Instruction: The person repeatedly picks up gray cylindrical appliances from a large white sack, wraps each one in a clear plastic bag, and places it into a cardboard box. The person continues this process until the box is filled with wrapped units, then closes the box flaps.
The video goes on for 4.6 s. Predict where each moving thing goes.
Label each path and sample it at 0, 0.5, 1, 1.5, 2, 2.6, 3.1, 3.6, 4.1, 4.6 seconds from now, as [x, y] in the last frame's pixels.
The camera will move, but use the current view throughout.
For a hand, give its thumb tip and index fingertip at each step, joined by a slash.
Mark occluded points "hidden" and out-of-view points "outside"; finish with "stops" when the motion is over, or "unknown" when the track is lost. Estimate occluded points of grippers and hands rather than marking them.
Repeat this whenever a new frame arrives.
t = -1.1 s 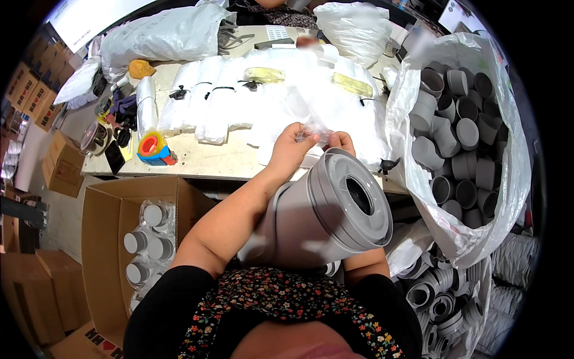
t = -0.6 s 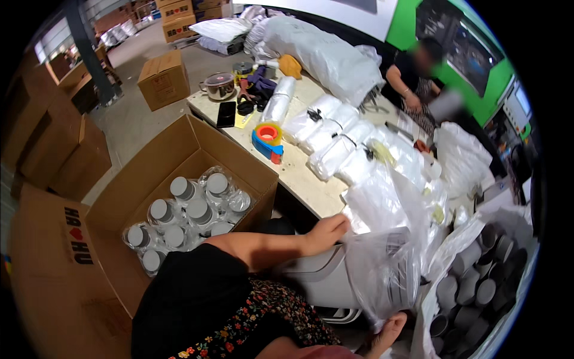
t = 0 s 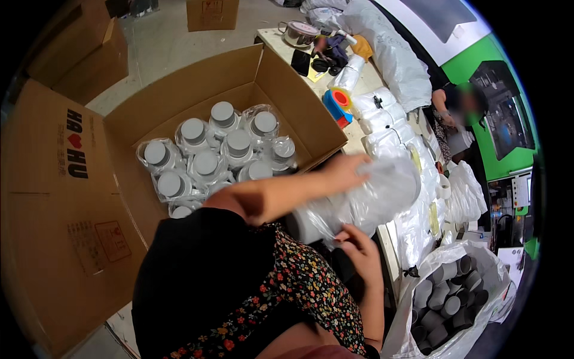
gray cylindrical appliance: [357, 199] [237, 119] [206, 111] [206, 111] [219, 105] [212, 84] [218, 88] [218, 92] [225, 92] [211, 72]
clear plastic bag: [363, 196] [227, 129] [194, 116] [194, 116] [223, 109] [213, 91] [217, 89] [217, 92] [224, 92] [211, 71]
large cardboard box: [220, 139] [220, 139] [242, 136] [189, 113] [193, 111] [192, 128] [196, 140] [198, 149] [200, 134] [196, 130]
left hand: [364, 181]/[368, 164] [255, 94]/[250, 88] [287, 107]/[286, 102] [239, 155]/[235, 155] [173, 158]/[173, 147] [111, 166]/[110, 169] [105, 169]/[103, 172] [103, 175]/[102, 181] [135, 165]/[126, 159] [215, 147]/[215, 127]
right hand: [343, 246]/[344, 231] [351, 228]/[349, 222] [363, 205]/[360, 199] [337, 150]/[330, 143] [196, 113]/[187, 104] [204, 73]/[193, 67] [224, 88]/[217, 77] [221, 96]/[214, 85] [224, 92]/[221, 81] [225, 125]/[222, 112]

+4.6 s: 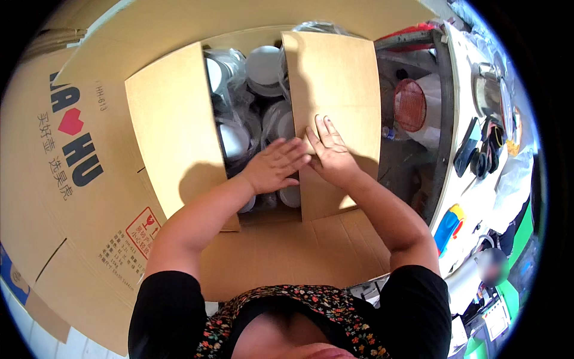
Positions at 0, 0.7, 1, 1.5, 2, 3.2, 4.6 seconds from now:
gray cylindrical appliance: [314, 30] [314, 30] [320, 72] [351, 100] [387, 66] hidden hidden
clear plastic bag: [316, 27] [316, 27] [311, 69] [328, 76] [356, 90] hidden hidden
large cardboard box: [265, 148] [277, 135] [283, 127] [283, 127] [283, 127] [266, 148] [292, 127]
blue tape dispenser with tape roll: [449, 228] [449, 228] [449, 228] [449, 228] [449, 228] [449, 228] [235, 143]
left hand: [288, 177]/[298, 149] [362, 206]/[375, 194] [300, 136]/[304, 120] [291, 67]/[277, 37] [316, 53]/[318, 47] [287, 179]/[304, 159] [232, 151]/[224, 141]
right hand: [316, 160]/[315, 129] [359, 132]/[360, 102] [346, 85]/[342, 76] [373, 110]/[367, 103] [437, 88]/[453, 63] [335, 228]/[322, 196] [324, 136]/[325, 123]

